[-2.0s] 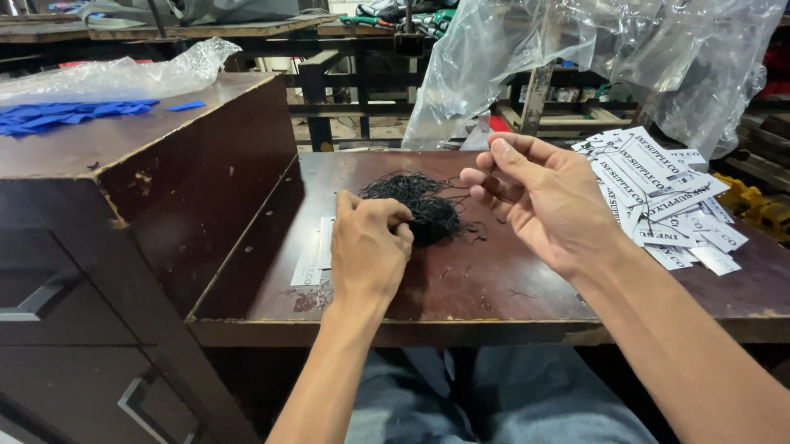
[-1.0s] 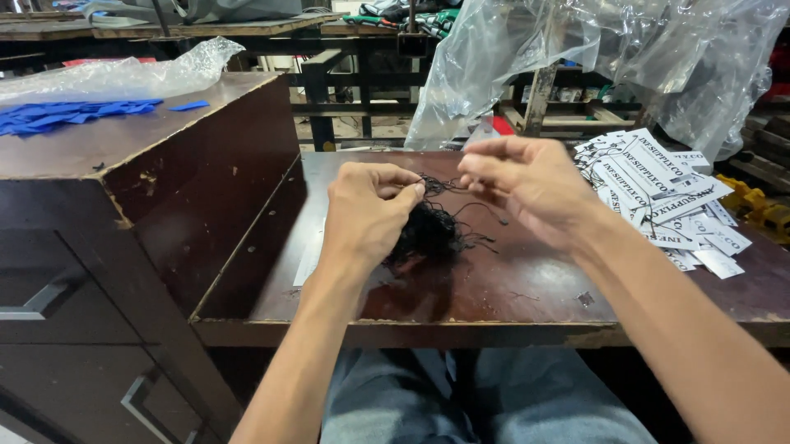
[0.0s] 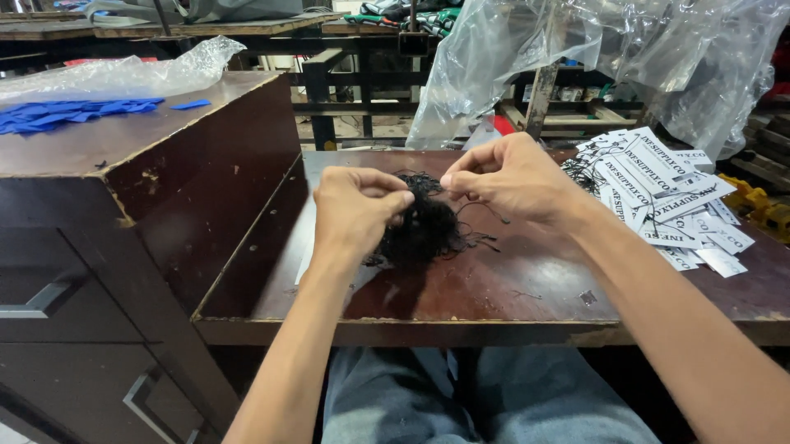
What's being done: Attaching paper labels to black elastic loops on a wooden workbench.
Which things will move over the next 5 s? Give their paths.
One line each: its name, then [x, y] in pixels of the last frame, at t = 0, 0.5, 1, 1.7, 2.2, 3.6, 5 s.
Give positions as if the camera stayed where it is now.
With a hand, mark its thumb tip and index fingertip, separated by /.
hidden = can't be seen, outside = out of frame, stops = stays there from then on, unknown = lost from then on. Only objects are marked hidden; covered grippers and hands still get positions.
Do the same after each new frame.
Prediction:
left hand: [406, 201]/[410, 188] [385, 204]/[391, 177] [413, 204]/[420, 187] [412, 189]/[425, 167] [405, 200]/[410, 192] [418, 192]/[421, 181] [429, 200]/[436, 186]
right hand: [444, 187]/[438, 187] [450, 163]/[446, 163] [453, 153]/[449, 150] [445, 165]/[440, 163] [443, 162]/[439, 160] [463, 168]/[458, 168] [432, 190]/[433, 185]

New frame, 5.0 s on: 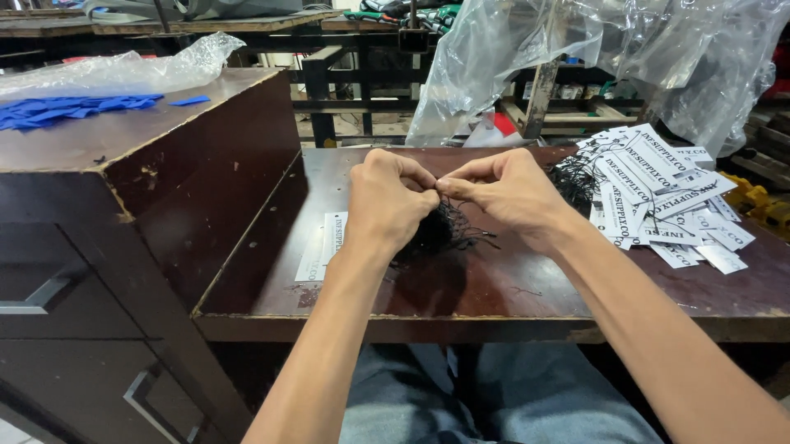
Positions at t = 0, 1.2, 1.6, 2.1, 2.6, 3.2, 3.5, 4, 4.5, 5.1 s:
tangled bundle of black loops: [427, 226] [402, 219] [404, 223] [404, 223] [418, 212] [409, 189] stops
black elastic loop string: hidden hidden [394, 167] [373, 168] [399, 198] [430, 234] [446, 252] stops
left hand: [429, 196]/[437, 182] [375, 175]/[385, 166] [376, 168]/[386, 160] [342, 173]/[354, 163] [426, 237]/[423, 235] [394, 237]/[403, 218] [374, 273]/[402, 258] [389, 263]/[401, 254] [421, 229]/[436, 229] [440, 233]/[459, 233]
right hand: [433, 186]/[433, 181] [414, 173]/[411, 173] [429, 194]/[431, 185] [472, 214]/[467, 200] [495, 190]/[481, 184] [493, 229]/[484, 216] [508, 261]/[501, 256] [486, 241]/[493, 241] [495, 230]/[495, 243] [496, 235]/[497, 253]

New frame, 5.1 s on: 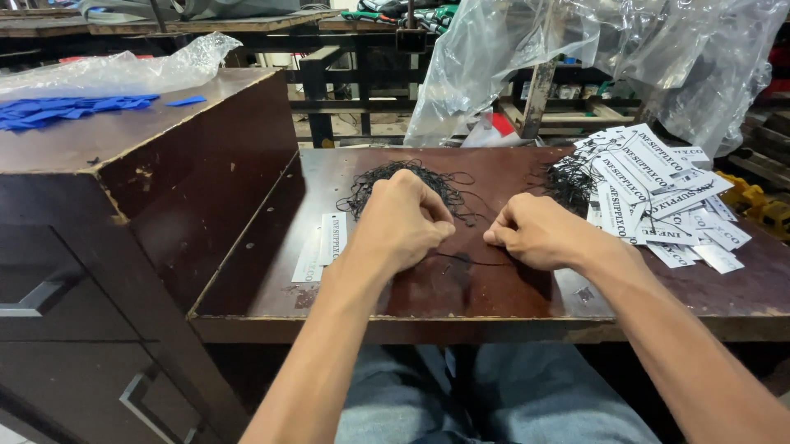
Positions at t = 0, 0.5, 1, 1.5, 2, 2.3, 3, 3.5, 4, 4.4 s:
tangled bundle of black loops: [401, 185] [383, 198] [395, 189] [406, 189] [408, 186] [409, 187] [401, 189] [388, 187] stops
black elastic loop string: [474, 216] [475, 171] [462, 176] [466, 190] [475, 190] [474, 190] [467, 195] [447, 230] [457, 252] [468, 243]
left hand: [436, 233]/[455, 233] [454, 203]/[465, 193] [414, 160]/[420, 157] [410, 170]/[415, 169] [405, 186]/[417, 179] [398, 180]/[411, 180] [376, 193]/[391, 189] [382, 236]/[385, 218] [365, 235]/[404, 234] [347, 222]/[357, 226]
right hand: [492, 235]/[493, 253] [490, 157]/[483, 181] [489, 170]/[484, 188] [496, 191]/[495, 186] [514, 193]/[513, 188] [515, 199]/[520, 196] [518, 202]/[519, 194] [517, 234]/[514, 220] [525, 257]/[518, 245] [544, 254]/[538, 243]

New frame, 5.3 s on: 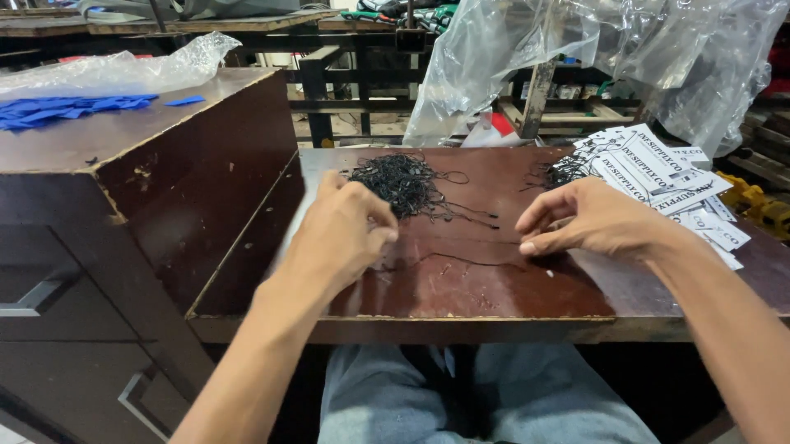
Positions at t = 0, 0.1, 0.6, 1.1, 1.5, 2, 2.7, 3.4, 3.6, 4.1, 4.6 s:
black elastic loop string: [457, 241] [449, 258] [460, 260] stops
black elastic loop string: hidden hidden hidden [450, 223] [445, 209] [468, 182] [482, 237] [483, 241] [483, 243] [480, 255] [478, 277]
white printed paper label: [304, 257] [304, 257] [304, 257] [304, 257] hidden hidden hidden hidden [304, 277] [314, 295] [288, 214]
left hand: [395, 235]/[398, 231] [386, 256]/[388, 257] [375, 232]/[390, 229] [459, 188]/[460, 217] [400, 159]/[402, 164] [466, 150]/[464, 157] [368, 198]/[351, 190] [304, 248]/[300, 228] [307, 250]/[300, 225] [309, 340]/[306, 322] [262, 212]/[270, 209]
right hand: [522, 252]/[519, 240] [511, 255]/[509, 246] [489, 233]/[489, 229] [452, 224]/[457, 224] [469, 238]/[467, 232] [478, 131]/[443, 176] [487, 170]/[478, 177] [471, 192]/[472, 194] [472, 194]/[473, 195] [455, 204]/[459, 207] [425, 224]/[421, 229]

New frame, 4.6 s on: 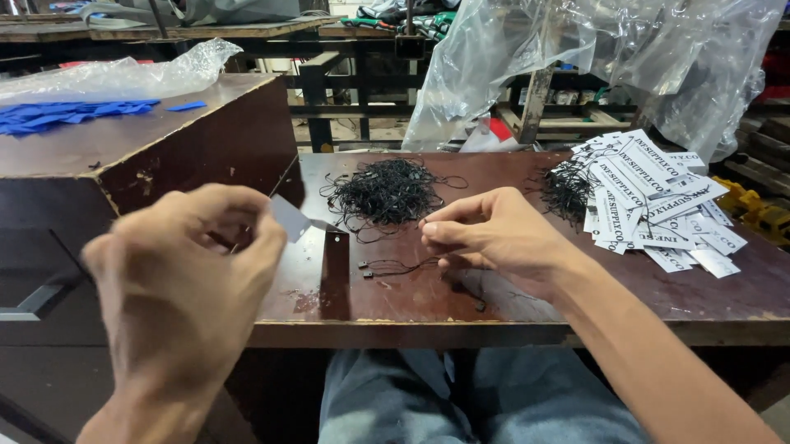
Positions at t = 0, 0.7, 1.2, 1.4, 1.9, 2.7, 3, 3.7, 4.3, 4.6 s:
black elastic loop string: [476, 281] [477, 282] [476, 278] [477, 278] [474, 279] [478, 292] [468, 291] [413, 277] [388, 201] [440, 184]
white printed paper label: [289, 218] [378, 256] [391, 237] [399, 235] [401, 271] [408, 273] [402, 276] [388, 220] [476, 193] [511, 182]
left hand: [263, 217]/[271, 213] [353, 262]/[359, 253] [392, 251]/[404, 245] [406, 253]/[415, 233] [407, 230]/[421, 232] [414, 234]/[418, 230] [410, 241]/[410, 238] [363, 192]/[365, 192] [315, 216]/[319, 210] [385, 225]/[379, 235]
right hand: [424, 229]/[420, 234] [410, 242]/[406, 241] [413, 237]/[410, 240] [404, 253]/[405, 248] [407, 248]/[410, 244] [429, 229]/[411, 233] [425, 233]/[405, 238] [404, 251]/[409, 237] [496, 214]/[499, 204] [528, 204]/[529, 198]

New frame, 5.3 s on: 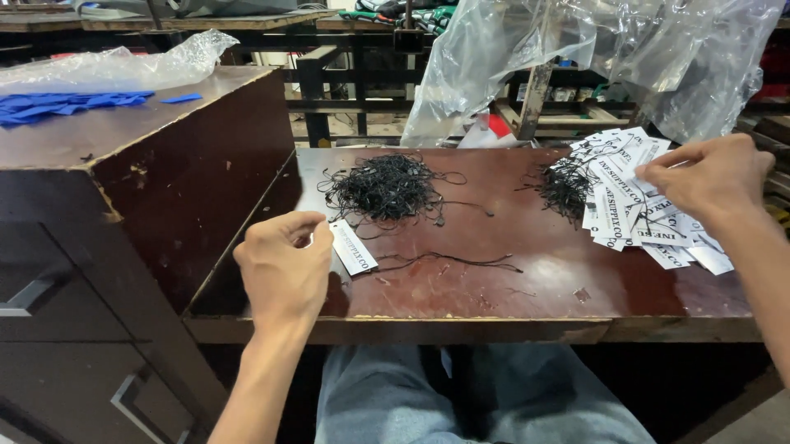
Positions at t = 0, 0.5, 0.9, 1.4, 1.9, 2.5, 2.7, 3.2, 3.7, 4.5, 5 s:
black elastic loop string: [462, 260] [462, 260] [468, 262] [473, 240] [479, 237] [474, 251] [493, 263] [498, 269] stops
white printed paper label: [352, 247] [352, 250] [359, 280] [344, 249] [365, 250] [412, 235] [420, 238] [417, 237] [427, 241] [418, 264] [426, 262]
left hand: [319, 229]/[334, 228] [388, 288]/[360, 264] [359, 330]/[370, 293] [341, 240]/[359, 221] [366, 260]/[350, 231] [412, 242]/[411, 219] [415, 238]/[415, 220] [421, 239]/[422, 217] [426, 239]/[429, 233] [460, 242]/[450, 221] [457, 233]/[462, 220]
right hand: [634, 166]/[656, 168] [534, 235]/[532, 232] [508, 255]/[504, 260] [526, 202]/[514, 216] [517, 199]/[511, 198] [465, 216]/[457, 208] [458, 221]/[449, 213] [452, 219]/[451, 212] [449, 221]/[443, 208] [454, 231]/[454, 185] [455, 221]/[479, 188]

